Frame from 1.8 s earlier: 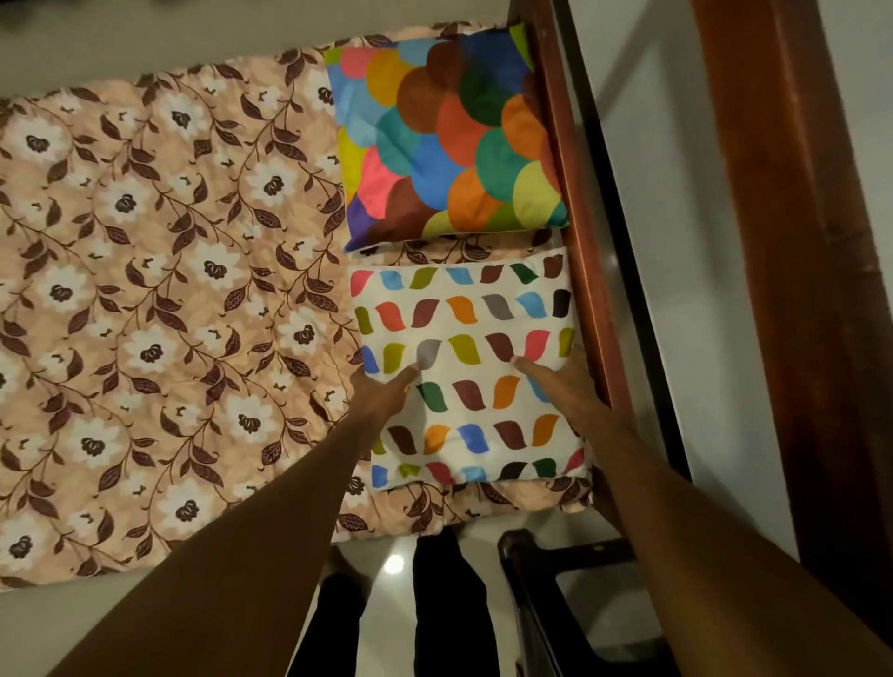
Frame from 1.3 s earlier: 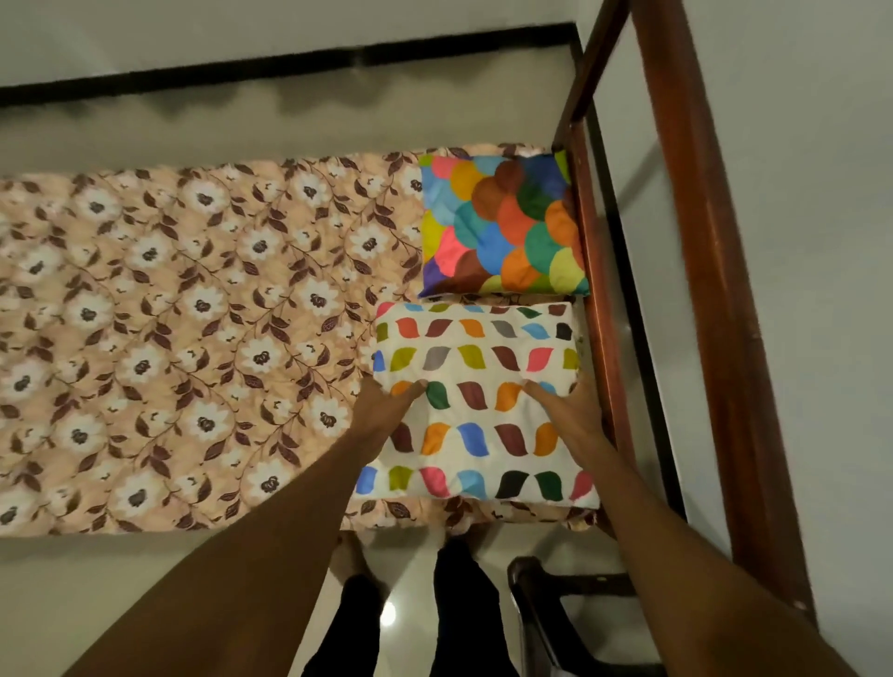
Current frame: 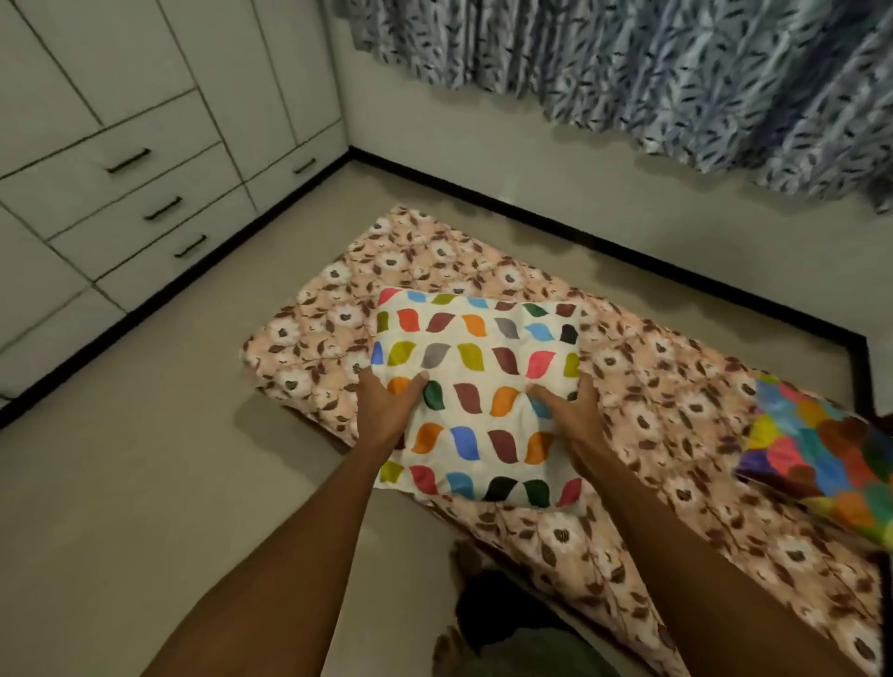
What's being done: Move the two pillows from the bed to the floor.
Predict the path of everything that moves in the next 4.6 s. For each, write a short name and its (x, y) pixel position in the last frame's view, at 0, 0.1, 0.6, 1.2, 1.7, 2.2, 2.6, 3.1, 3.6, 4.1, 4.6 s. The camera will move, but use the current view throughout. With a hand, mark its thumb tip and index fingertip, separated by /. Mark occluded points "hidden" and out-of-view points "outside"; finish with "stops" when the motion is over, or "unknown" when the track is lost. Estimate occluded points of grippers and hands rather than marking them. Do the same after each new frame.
white pillow with multicolored leaf pattern: (477, 398) (445, 384) (312, 309) (204, 263) (183, 244) (175, 217) (203, 244) (272, 303) (281, 312) (272, 322) (272, 322)
left hand: (426, 372)/(380, 364) (394, 360)/(348, 355) (256, 289)/(222, 301) (150, 235)/(132, 242) (138, 213)/(124, 218) (142, 189)/(131, 196) (183, 221)/(180, 231) (258, 296)/(265, 297) (259, 304)/(265, 308) (218, 230)/(230, 224) (189, 157)/(209, 150)
right hand: (530, 383)/(573, 368) (494, 366)/(535, 350) (345, 277)/(382, 266) (227, 232)/(273, 233) (199, 218)/(244, 222) (168, 186)/(219, 200) (198, 223)/(227, 223) (264, 295)/(278, 288) (259, 307)/(281, 308) (226, 232)/(250, 229) (196, 174)/(225, 167)

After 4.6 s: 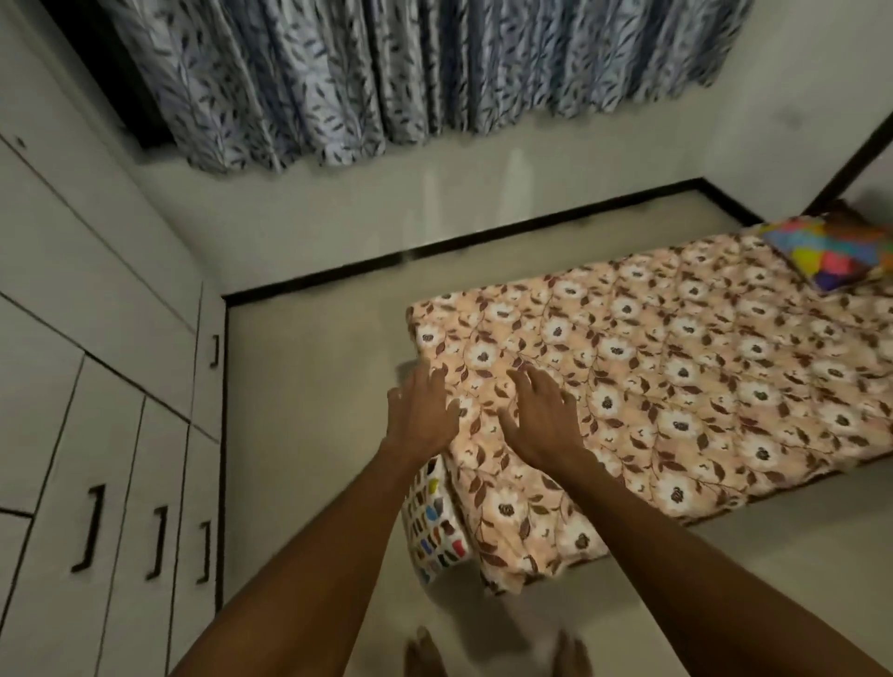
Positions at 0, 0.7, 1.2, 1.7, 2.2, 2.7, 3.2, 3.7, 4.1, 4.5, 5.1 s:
left hand: (458, 396)/(442, 370) outside outside outside outside outside outside outside outside (879, 235)/(836, 259) (873, 244)/(834, 261)
right hand: (500, 406)/(513, 369) outside outside outside outside outside outside outside outside (888, 240)/outside (873, 253)/outside

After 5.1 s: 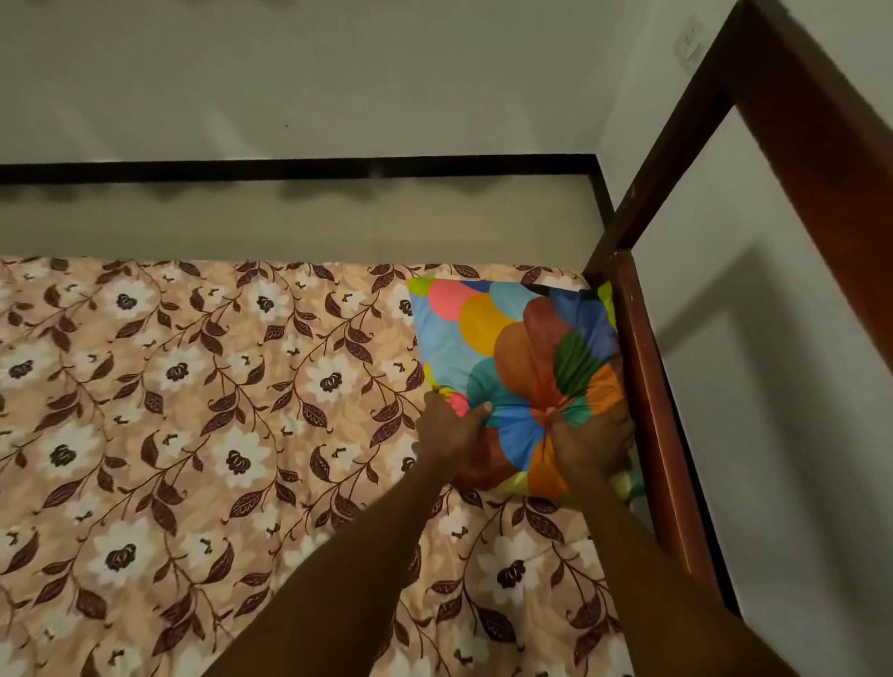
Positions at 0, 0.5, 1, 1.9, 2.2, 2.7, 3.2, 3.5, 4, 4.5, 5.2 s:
colorful scallop-pattern pillow: (519, 387) (401, 421) outside hidden hidden hidden outside outside outside outside outside
left hand: (496, 401)/(447, 403) (269, 450)/(240, 414) unknown
right hand: (543, 413)/(619, 409) (467, 387)/(502, 407) unknown

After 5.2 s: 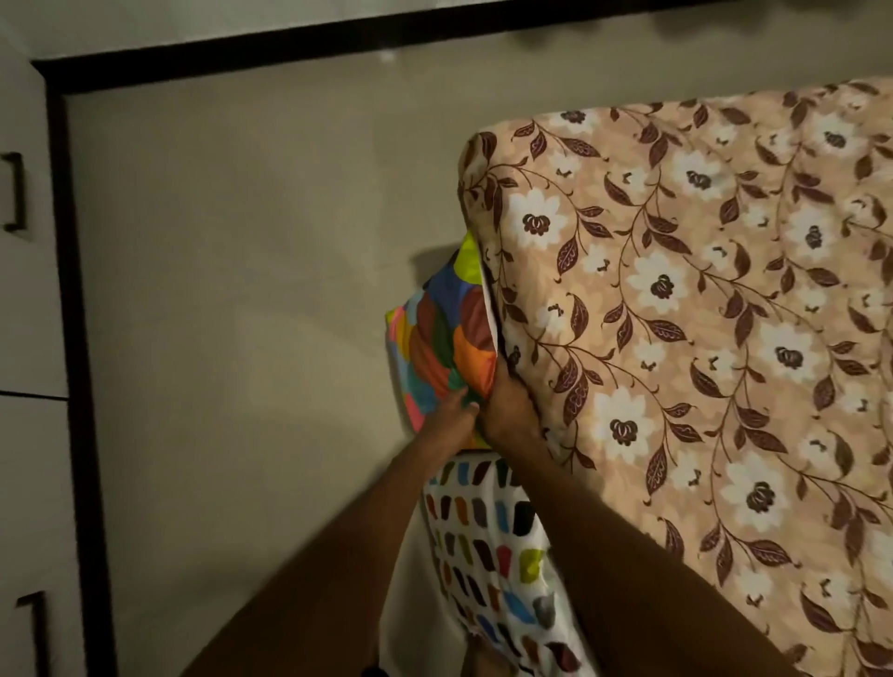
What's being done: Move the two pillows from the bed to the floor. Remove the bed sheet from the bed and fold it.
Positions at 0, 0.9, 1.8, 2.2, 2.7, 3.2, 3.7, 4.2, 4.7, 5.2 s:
colorful scallop-pattern pillow: (442, 349) (457, 367) stops
peach floral bed sheet: (705, 335) (705, 335) (856, 428) (865, 445) outside outside outside outside outside outside
left hand: (473, 406)/(477, 390) (683, 571)/(675, 557) outside outside outside outside outside outside outside outside
right hand: (477, 392)/(497, 357) (670, 606)/(643, 558) outside outside outside outside outside (727, 313)/(685, 300) (652, 93)/(629, 99) (602, 59)/(596, 42)

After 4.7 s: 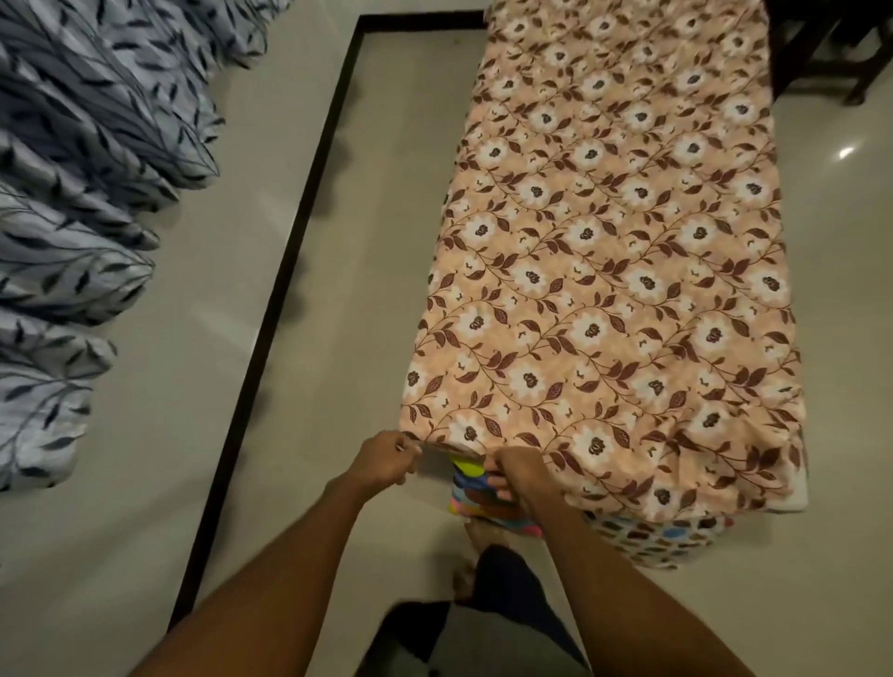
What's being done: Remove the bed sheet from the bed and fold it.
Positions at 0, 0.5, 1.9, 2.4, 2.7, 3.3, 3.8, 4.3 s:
peach floral bed sheet: (614, 237) (571, 273) (521, 286) (539, 229) (545, 222) (534, 209) (510, 156) (499, 71)
left hand: (416, 449)/(415, 459) (390, 412)/(384, 427) (382, 383)/(381, 391) (429, 315)/(422, 327) (441, 296)/(435, 307) (390, 357)/(392, 357) (373, 249)/(376, 257) (362, 112)/(361, 121)
right hand: (495, 460)/(490, 463) (437, 420)/(431, 422) (419, 425)/(417, 430) (470, 366)/(465, 371) (485, 349)/(480, 352) (445, 374)/(438, 372) (418, 275)/(400, 280) (397, 144)/(389, 145)

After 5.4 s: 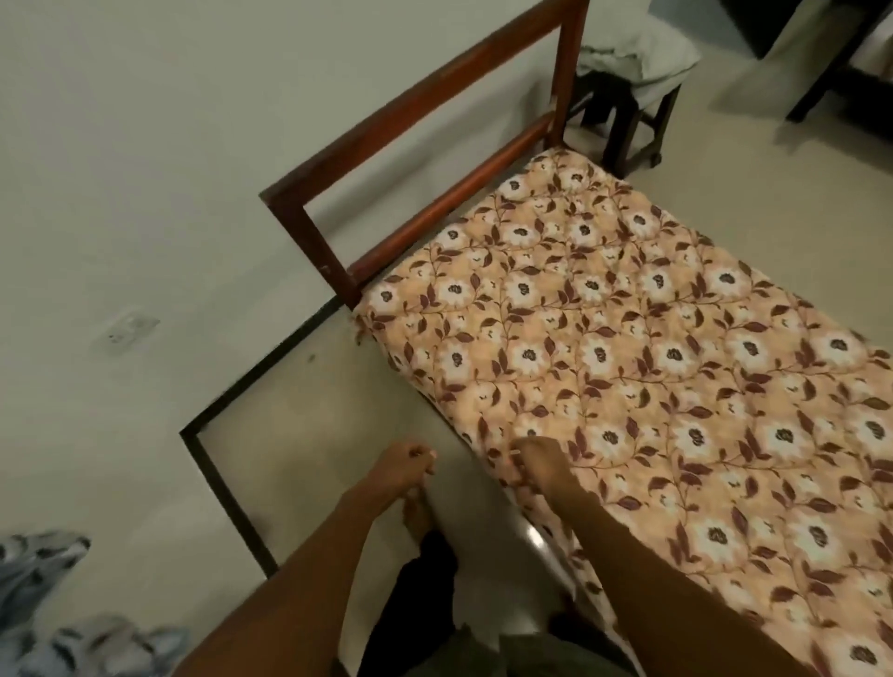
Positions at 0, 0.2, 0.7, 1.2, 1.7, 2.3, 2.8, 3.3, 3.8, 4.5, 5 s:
peach floral bed sheet: (649, 370) (649, 370) (649, 370) (485, 294) (482, 293) (504, 234) (547, 261) (591, 295) (652, 354) (787, 534) outside
left hand: (433, 454)/(434, 466) (379, 390)/(379, 396) (358, 299)/(357, 310) (363, 294)/(363, 309) (359, 301)/(360, 307) (361, 227)/(362, 233) (400, 229)/(398, 235) (418, 252)/(418, 257) (442, 307)/(441, 312) (641, 574)/(639, 589) outside
right hand: (523, 447)/(511, 457) (459, 398)/(448, 400) (393, 321)/(388, 324) (376, 320)/(371, 325) (374, 321)/(372, 324) (387, 226)/(379, 230) (431, 224)/(421, 232) (466, 256)/(456, 254) (491, 316)/(482, 318) (728, 649)/(709, 650) outside

